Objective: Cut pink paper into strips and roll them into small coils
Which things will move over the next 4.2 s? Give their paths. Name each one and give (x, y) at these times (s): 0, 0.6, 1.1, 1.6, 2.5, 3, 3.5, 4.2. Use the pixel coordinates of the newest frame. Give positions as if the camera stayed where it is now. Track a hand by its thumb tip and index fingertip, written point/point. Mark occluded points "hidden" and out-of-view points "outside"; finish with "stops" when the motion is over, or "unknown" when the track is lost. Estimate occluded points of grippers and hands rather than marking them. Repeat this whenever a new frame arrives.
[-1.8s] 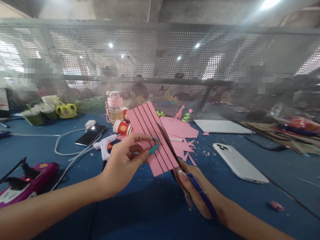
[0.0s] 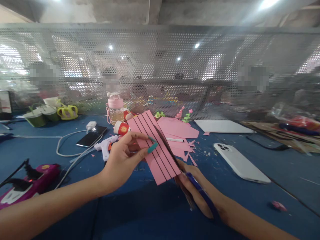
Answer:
pink paper sheet with black lines: (154, 147) (160, 154) (160, 155) (158, 154) (162, 158) (161, 158) (161, 163) (164, 166)
left hand: (151, 148)/(149, 141) (157, 156)/(152, 147) (156, 157)/(153, 147) (153, 151)/(151, 145) (158, 155)/(153, 145) (155, 149)/(152, 142) stops
right hand: (174, 169)/(172, 178) (176, 178)/(166, 170) (175, 176)/(167, 171) (172, 171)/(168, 174) (178, 170)/(172, 182) (174, 168)/(166, 170) (174, 171)/(163, 166) (177, 160)/(163, 175)

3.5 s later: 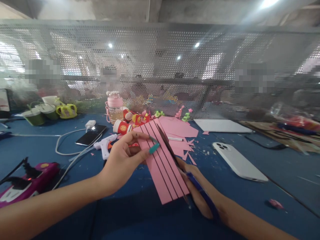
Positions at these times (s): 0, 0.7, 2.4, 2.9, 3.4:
pink paper sheet with black lines: (161, 161) (163, 165) (160, 161) (165, 167) (167, 171)
left hand: (156, 148)/(151, 140) (155, 148)/(149, 140) (154, 150)/(150, 142) (158, 155)/(154, 146) (161, 158)/(156, 150)
right hand: (173, 169)/(162, 165) (176, 158)/(162, 174) unknown

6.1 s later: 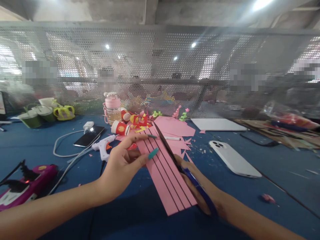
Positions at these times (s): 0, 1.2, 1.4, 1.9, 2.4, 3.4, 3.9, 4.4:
pink paper sheet with black lines: (165, 170) (164, 171) (162, 169) (144, 168) (140, 167) (136, 165) (136, 167) (136, 167)
blue-handled scissors: (182, 167) (181, 169) (181, 167) (185, 156) (199, 147) (197, 145) (197, 152) (197, 152)
narrow pink paper strip: hidden hidden hidden (175, 165) (175, 165) (175, 165) (173, 159) (161, 166)
left hand: (154, 153)/(149, 137) (153, 155)/(149, 139) (151, 152)/(147, 139) (148, 150)/(140, 136) (147, 154)/(143, 147) (136, 147)/(137, 134) (136, 148)/(140, 138) (157, 163)/(155, 151)
right hand: (170, 166)/(168, 173) (170, 174)/(169, 176) (167, 168)/(172, 172) (177, 153)/(177, 160) (195, 133)/(200, 152) (192, 144)/(203, 143) (177, 167)/(177, 171) (164, 168)/(173, 183)

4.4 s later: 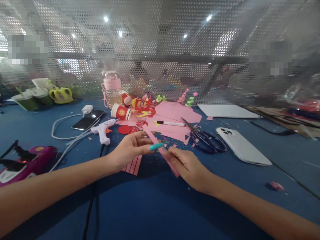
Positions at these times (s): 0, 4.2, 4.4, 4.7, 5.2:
narrow pink paper strip: (162, 151) (152, 146) (150, 146) (148, 144) (142, 151)
left hand: (158, 147)/(156, 135) (157, 148)/(150, 152) (157, 148)/(150, 149) (155, 145)/(146, 147) (152, 148)/(138, 149)

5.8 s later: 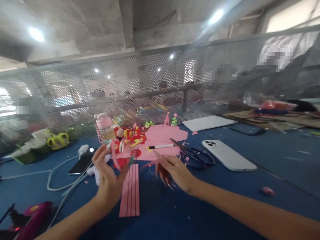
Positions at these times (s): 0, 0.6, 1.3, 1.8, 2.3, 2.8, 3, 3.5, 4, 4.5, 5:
blue-handled scissors: (193, 154) (183, 149) (186, 149) (177, 164) (178, 177) (177, 177) (176, 177) (175, 177) (176, 177) (176, 178) (179, 158)
narrow pink paper strip: (145, 165) (134, 163) (134, 164) (134, 165) (131, 162) (135, 169) (135, 170) (135, 170) (135, 170) (135, 170) (136, 173)
left hand: (128, 162)/(115, 150) (141, 171)/(137, 178) (139, 167)/(139, 175) (138, 170)/(139, 176) (132, 168)/(133, 175) (137, 172)/(138, 180) (139, 172)/(140, 181) (139, 174)/(140, 182) (139, 173)/(140, 181) (140, 173)/(140, 181) (142, 173)/(143, 177)
right hand: (156, 155)/(157, 172) (181, 152)/(187, 146) (186, 155)/(190, 155) (176, 161)/(175, 172) (165, 180)/(177, 184) (167, 182)/(178, 185) (167, 184)/(179, 183) (167, 183)/(178, 186) (167, 185)/(179, 184) (165, 185)/(182, 184) (176, 159)/(187, 158)

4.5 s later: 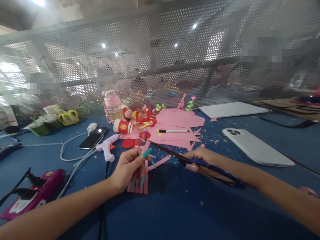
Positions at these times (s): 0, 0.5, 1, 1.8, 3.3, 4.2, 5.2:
blue-handled scissors: (194, 162) (195, 142) (201, 146) (201, 146) (201, 146) (188, 141) (187, 142)
narrow pink paper strip: (145, 150) (145, 153) (153, 200) (158, 180) (154, 148) (148, 143) (138, 139)
left hand: (150, 153)/(149, 161) (153, 154)/(152, 158) (158, 197)/(168, 200) (168, 201)/(187, 214) (129, 140)/(148, 143) (144, 147)/(141, 148) (141, 136)/(141, 140)
right hand: (177, 168)/(195, 169) (189, 142)/(202, 143) (160, 169)/(152, 184) (157, 147)/(155, 143) (168, 147)/(158, 143) (189, 141)/(195, 135) (186, 146)/(192, 145)

